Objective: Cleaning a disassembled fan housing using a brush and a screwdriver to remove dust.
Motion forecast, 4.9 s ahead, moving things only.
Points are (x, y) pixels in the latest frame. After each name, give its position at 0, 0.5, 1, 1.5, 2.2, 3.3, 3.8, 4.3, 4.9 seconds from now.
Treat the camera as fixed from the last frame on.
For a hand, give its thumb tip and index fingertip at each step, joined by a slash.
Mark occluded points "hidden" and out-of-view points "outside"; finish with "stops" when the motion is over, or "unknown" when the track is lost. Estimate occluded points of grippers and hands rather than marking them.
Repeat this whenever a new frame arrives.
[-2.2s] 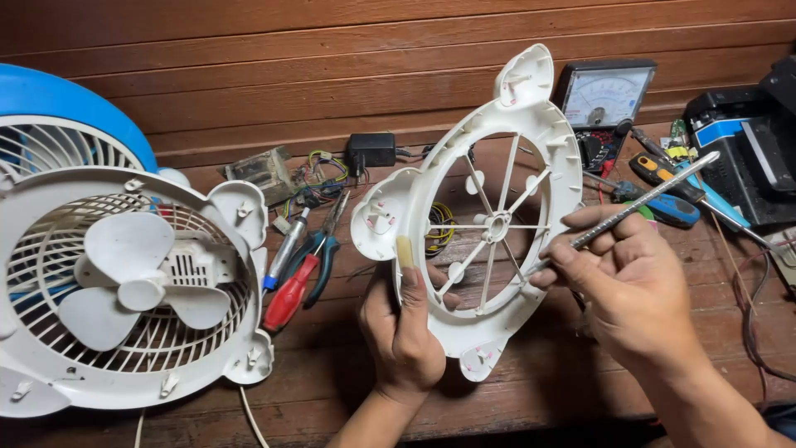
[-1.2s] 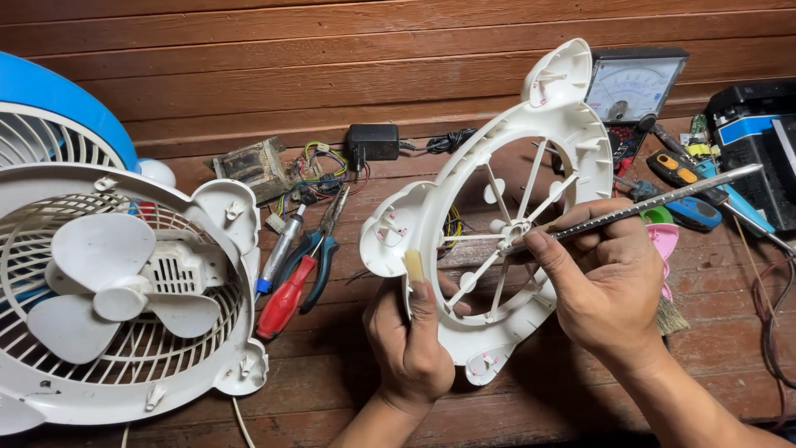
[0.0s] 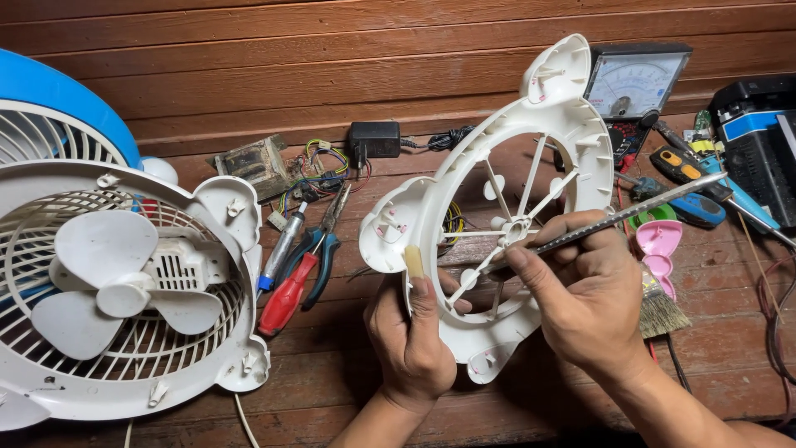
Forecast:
white spoked fan cover: (514, 230) (511, 228) (512, 228) (510, 227) (488, 226) (486, 227) (490, 221) (506, 241) (514, 241)
long metal screwdriver shaft: (609, 220) (618, 216) (597, 234) (588, 237) (678, 228) (669, 241) (669, 229) (665, 225) (666, 218)
left hand: (418, 280)/(452, 288) (418, 280)/(451, 289) (421, 281)/(452, 285) (415, 275)/(448, 282) (379, 238)/(419, 238) (377, 239)/(418, 245) (401, 251)/(433, 268) (462, 290)/(464, 266) (462, 282)/(461, 315)
right hand: (511, 253)/(532, 246) (521, 241)/(548, 233) (500, 266)/(529, 256) (494, 266)/(519, 257) (571, 228)/(573, 228) (578, 230)/(603, 230) (575, 237)/(572, 239) (566, 245)/(558, 247) (563, 234)/(551, 243)

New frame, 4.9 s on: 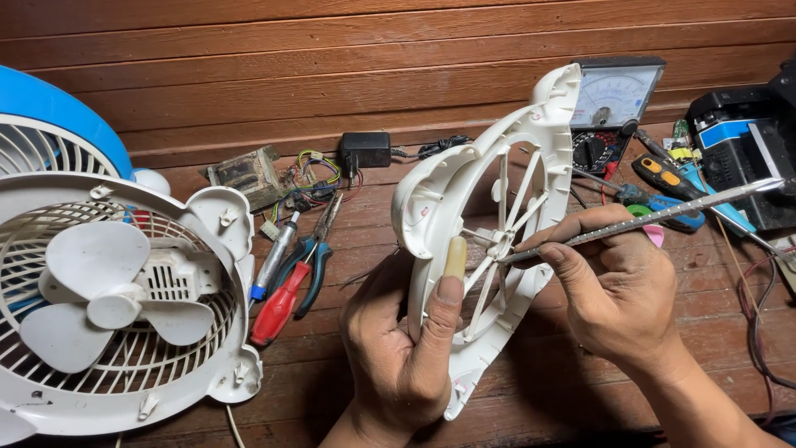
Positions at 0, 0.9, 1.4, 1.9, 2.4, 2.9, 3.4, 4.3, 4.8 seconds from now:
white spoked fan cover: (498, 245) (498, 243) (498, 242) (500, 243) (500, 243) (499, 241) (500, 241) (553, 213) (520, 207)
long metal screwdriver shaft: (642, 221) (631, 222) (628, 218) (616, 218) (612, 219) (599, 231) (555, 262) (690, 131) (693, 151)
left hand: (448, 285)/(449, 317) (433, 279)/(442, 316) (435, 278)/(441, 305) (438, 284)/(442, 320) (437, 282)/(441, 311) (438, 280)/(443, 317) (437, 279)/(447, 312) (483, 350)/(478, 235) (421, 277)/(445, 266)
right hand: (547, 238)/(536, 247) (541, 240)/(526, 246) (537, 240)/(530, 246) (532, 249)/(529, 254) (531, 250)/(525, 255) (520, 269)/(518, 275) (494, 300)/(493, 309) (668, 151)/(625, 147) (698, 142)/(629, 158)

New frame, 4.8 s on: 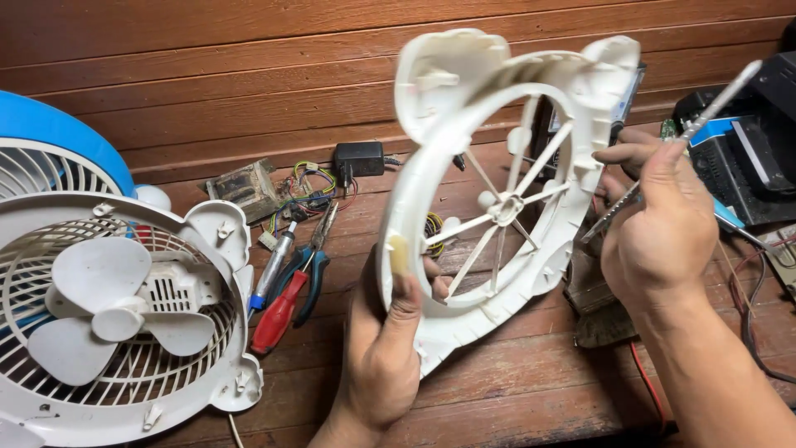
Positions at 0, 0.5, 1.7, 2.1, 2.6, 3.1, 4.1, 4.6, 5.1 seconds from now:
white spoked fan cover: (504, 209) (484, 224) (506, 228) (507, 230) (505, 228) (504, 226) (516, 228) stops
long metal screwdriver shaft: (672, 149) (631, 227) (645, 191) (657, 193) (623, 205) (629, 198) (641, 198) (612, 216) (632, 208)
left hand: (410, 279)/(435, 268) (421, 292)/(446, 291) (478, 322)/(471, 320) (480, 327)/(471, 321) (481, 338)/(466, 307) (485, 341)/(475, 315) (485, 348)/(478, 325) (484, 352)/(481, 331) (485, 359)/(483, 323)
right hand: (675, 141)/(611, 158) (573, 223)/(562, 220) (561, 212)/(560, 220) (568, 212)/(568, 222) (547, 233)/(544, 240) (551, 226)/(549, 234) (566, 225)/(564, 233) (544, 252)/(540, 269) (556, 245)/(553, 250)

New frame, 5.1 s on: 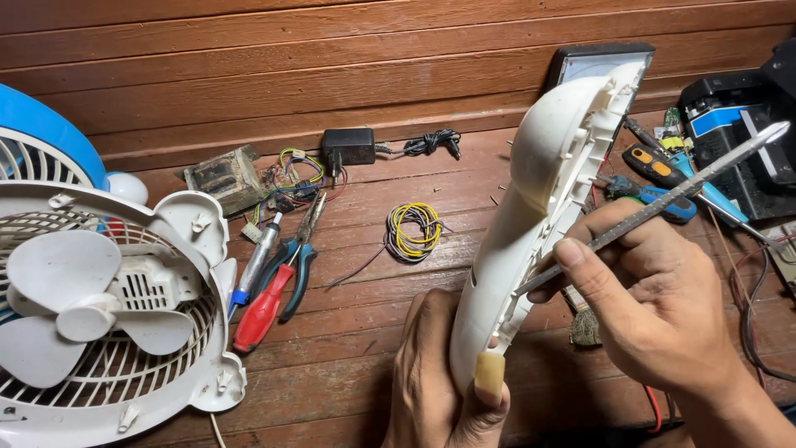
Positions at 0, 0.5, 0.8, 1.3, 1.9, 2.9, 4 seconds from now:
white spoked fan cover: (532, 231) (530, 231) (529, 231) (533, 229) (505, 226) (496, 226) (494, 221)
long metal screwdriver shaft: (652, 209) (599, 243) (603, 241) (627, 231) (659, 255) (652, 246) (651, 231)
left hand: (492, 387)/(485, 332) (488, 387)/(492, 326) (486, 382)/(493, 322) (491, 379)/(489, 321) (439, 342)/(463, 312) (429, 334)/(458, 313) (434, 340)/(458, 307)
right hand: (565, 247)/(561, 252) (534, 287)/(532, 293) (539, 286)/(534, 291) (545, 271)/(542, 275) (561, 248)/(559, 245) (563, 237)/(560, 238) (578, 233)/(571, 237)

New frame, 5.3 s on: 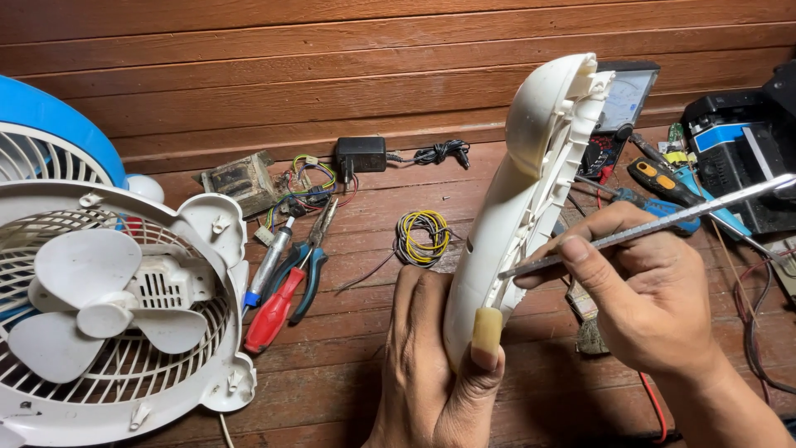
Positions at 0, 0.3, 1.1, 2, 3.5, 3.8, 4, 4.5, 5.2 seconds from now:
white spoked fan cover: (520, 219) (518, 220) (518, 220) (508, 224) (447, 188) (462, 192) (470, 195) (471, 196) (510, 224)
long metal screwdriver shaft: hidden hidden hidden hidden (545, 298) (561, 333) stops
paintbrush with red-tipped wooden handle: (582, 301) (582, 301) (582, 301) (582, 301) (582, 301) (615, 279) (607, 278) (611, 260) (687, 372)
left hand: (486, 350)/(478, 302) (485, 351)/(479, 298) (485, 351)/(477, 307) (460, 317)/(467, 299) (346, 258)/(384, 254) (363, 265)/(398, 263) (372, 263)/(399, 250) (377, 268)/(408, 256) (459, 337)/(461, 306)
right hand: (565, 239)/(556, 252) (559, 248)/(554, 257) (567, 247)/(558, 255) (568, 242)/(557, 236) (507, 297)/(533, 274) (572, 278)/(606, 234) (567, 294)/(607, 228) (565, 287)/(611, 250) (549, 355)/(559, 285)

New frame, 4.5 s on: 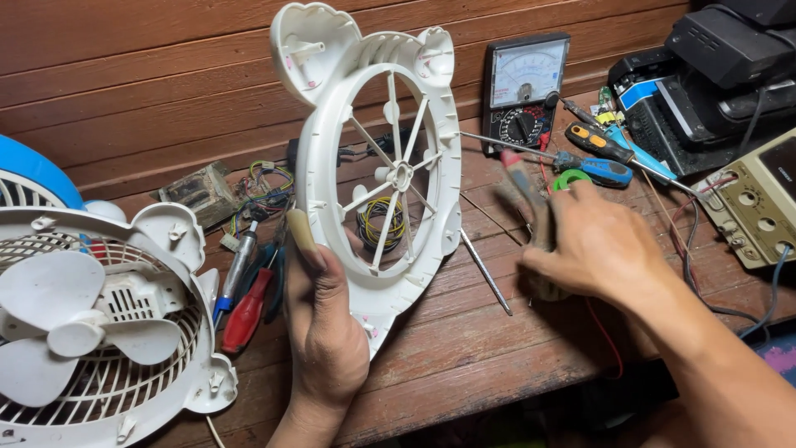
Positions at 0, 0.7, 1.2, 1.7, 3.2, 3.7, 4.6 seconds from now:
white spoked fan cover: (399, 175) (423, 192) (407, 191) (421, 187) (427, 195) (432, 192) (383, 195)
paintbrush with red-tipped wooden handle: (537, 218) (502, 255) (495, 251) (526, 265) (557, 216) (545, 269) (515, 234)
left hand: (319, 252)/(353, 240) (382, 295)/(401, 275) (368, 293)/(393, 277) (393, 293)/(403, 255) (386, 287)/(400, 278) (382, 295)/(396, 288) (275, 245)/(284, 210)
right hand: (520, 254)/(558, 215) (478, 305)/(483, 244) (490, 297)/(502, 238) (504, 301)/(532, 241) (505, 237)/(540, 217) (530, 262)/(557, 250) (484, 287)/(507, 264)

